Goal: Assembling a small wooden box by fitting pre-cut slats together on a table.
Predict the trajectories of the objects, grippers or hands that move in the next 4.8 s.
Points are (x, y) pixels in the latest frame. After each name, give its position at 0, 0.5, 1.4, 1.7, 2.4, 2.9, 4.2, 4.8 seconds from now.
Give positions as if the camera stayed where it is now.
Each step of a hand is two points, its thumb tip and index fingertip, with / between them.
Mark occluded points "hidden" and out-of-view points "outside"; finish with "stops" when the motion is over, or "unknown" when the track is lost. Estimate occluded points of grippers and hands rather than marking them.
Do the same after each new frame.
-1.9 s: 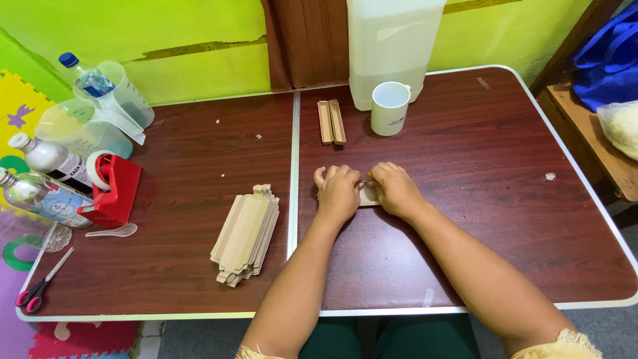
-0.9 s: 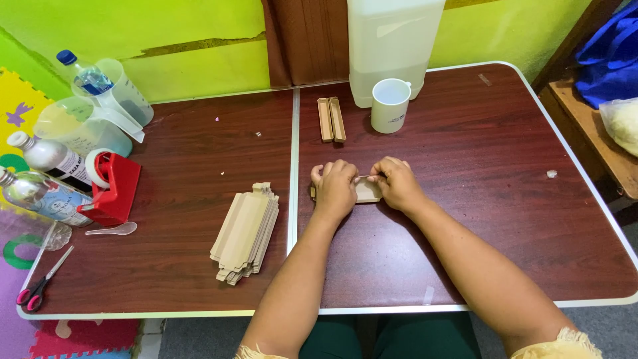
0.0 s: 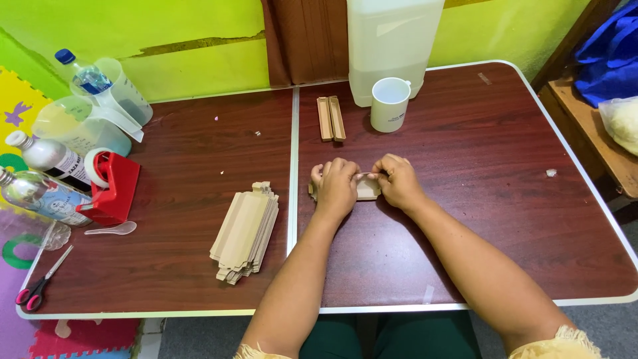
brown cardboard box blank: (353, 188) (359, 187) (355, 166) (356, 169) (360, 176) (359, 182) (363, 180) (368, 182)
left hand: (358, 177)/(357, 176) (357, 176)/(357, 173) (345, 162)/(337, 153) (344, 161)/(338, 155) (361, 163)/(353, 160) (358, 165)/(352, 163) (354, 162)/(353, 161) (348, 161)/(339, 153)
right hand: (372, 176)/(375, 174) (372, 175)/(374, 174) (373, 167)/(376, 155) (372, 168)/(368, 164) (369, 168)/(368, 165) (365, 173)/(365, 171) (370, 173)/(372, 172) (375, 176)/(378, 174)

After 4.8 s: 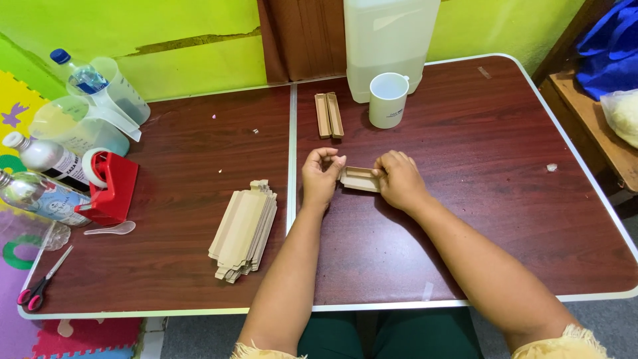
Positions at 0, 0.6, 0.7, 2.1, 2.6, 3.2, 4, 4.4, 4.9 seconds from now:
brown cardboard box blank: (367, 179) (362, 182) (362, 183) (355, 183) (348, 162) (357, 159) (348, 163) (338, 165) (352, 173)
left hand: (346, 158)/(338, 150) (359, 176)/(360, 174) (362, 178)/(363, 176) (359, 174)/(358, 174) (341, 156)/(338, 156) (351, 158)/(339, 146) (347, 164)/(337, 150) (315, 150)/(331, 149) (344, 155)/(346, 154)
right hand: (374, 173)/(377, 171) (374, 172)/(379, 172) (374, 173)/(379, 174) (372, 175)/(377, 173) (370, 166)/(372, 152) (364, 175)/(367, 162) (371, 169)/(359, 158) (363, 178)/(347, 160) (358, 174)/(357, 166)

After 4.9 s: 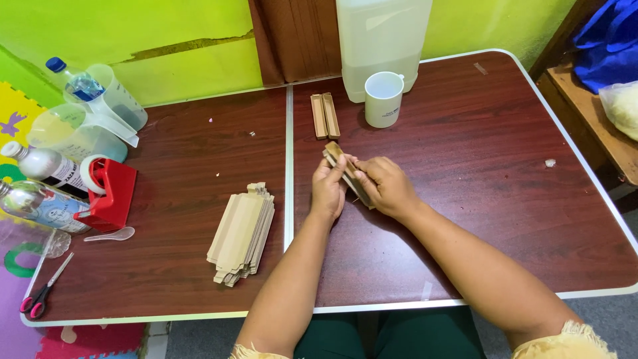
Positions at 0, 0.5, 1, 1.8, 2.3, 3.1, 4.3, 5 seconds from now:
brown cardboard box blank: (349, 175) (355, 179) (361, 188) (356, 180) (358, 180) (357, 173) (347, 161) (355, 163)
left hand: (341, 156)/(343, 155) (350, 161)/(347, 157) (360, 167)/(358, 166) (348, 161)/(345, 159) (350, 165)/(348, 167) (346, 161)/(343, 164) (329, 149)/(319, 148) (345, 160)/(337, 150)
right hand: (355, 175)/(354, 167) (362, 173)/(361, 172) (363, 176)/(362, 176) (367, 174)/(369, 174) (368, 173)/(371, 173) (375, 166)/(376, 168) (380, 151)/(380, 161) (373, 167)/(373, 146)

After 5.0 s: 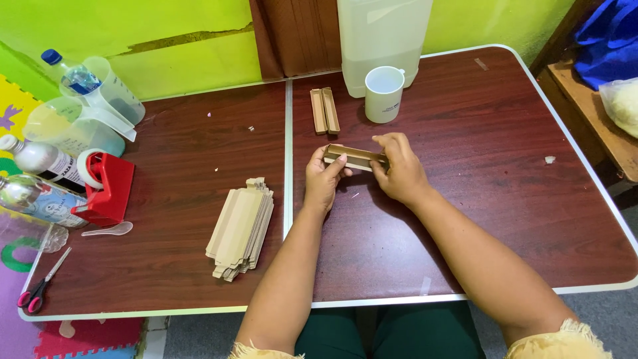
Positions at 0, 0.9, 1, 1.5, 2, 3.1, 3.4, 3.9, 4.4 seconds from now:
brown cardboard box blank: (356, 159) (355, 160) (352, 160) (343, 158) (353, 164) (358, 157) (358, 157) (359, 161) (360, 165)
left hand: (346, 156)/(338, 145) (343, 156)/(340, 151) (339, 156)/(337, 151) (325, 150)/(325, 144) (331, 157)/(340, 145) (355, 155)/(347, 160) (354, 158)/(346, 158) (352, 162)/(348, 153) (359, 164)/(347, 146)
right hand: (374, 163)/(374, 142) (377, 154)/(374, 156) (369, 159)/(367, 161) (358, 171)/(360, 172) (359, 168)/(360, 169) (358, 170)/(364, 150) (358, 170)/(363, 148) (358, 171)/(360, 153) (364, 168)/(360, 155)

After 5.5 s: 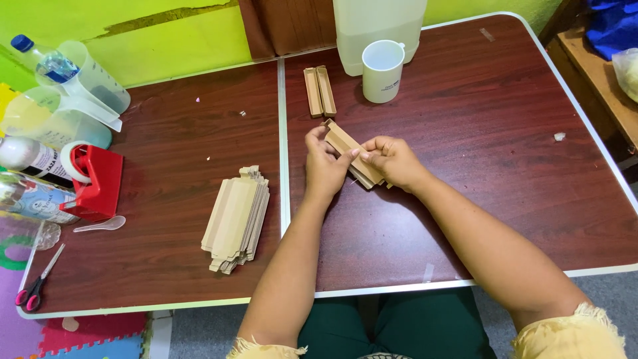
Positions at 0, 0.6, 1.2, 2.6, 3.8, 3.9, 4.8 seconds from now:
brown cardboard box blank: (354, 156) (349, 156) (352, 164) (343, 158) (332, 150) (326, 147) (334, 151)
left hand: (354, 153)/(323, 131) (344, 141)/(328, 124) (344, 142)/(340, 139) (352, 145)/(342, 142) (359, 147)/(351, 142) (352, 144)/(345, 140) (358, 148)/(348, 144)
right hand: (361, 156)/(356, 149) (365, 157)/(361, 154) (363, 157)/(362, 157) (361, 156)/(359, 155) (363, 154)/(362, 156) (362, 155)/(361, 156) (362, 158)/(363, 161)

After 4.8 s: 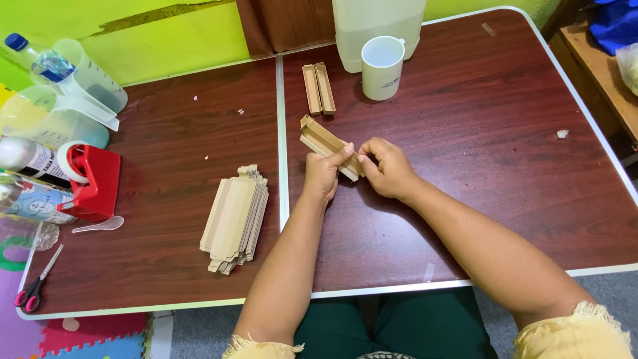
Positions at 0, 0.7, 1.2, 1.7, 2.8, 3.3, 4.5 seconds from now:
brown cardboard box blank: (332, 149) (339, 146) (341, 137) (354, 141) (380, 140) (383, 136) (375, 157)
left hand: (357, 146)/(347, 141) (353, 140)/(347, 136) (334, 127)/(343, 142) (346, 137)/(347, 141) (367, 152)/(364, 144) (363, 148)/(361, 144) (359, 153)/(355, 149)
right hand: (361, 156)/(362, 159) (361, 153)/(358, 155) (353, 156)/(357, 139) (371, 145)/(365, 138) (368, 149)/(373, 134) (370, 145)/(378, 124) (361, 153)/(363, 153)

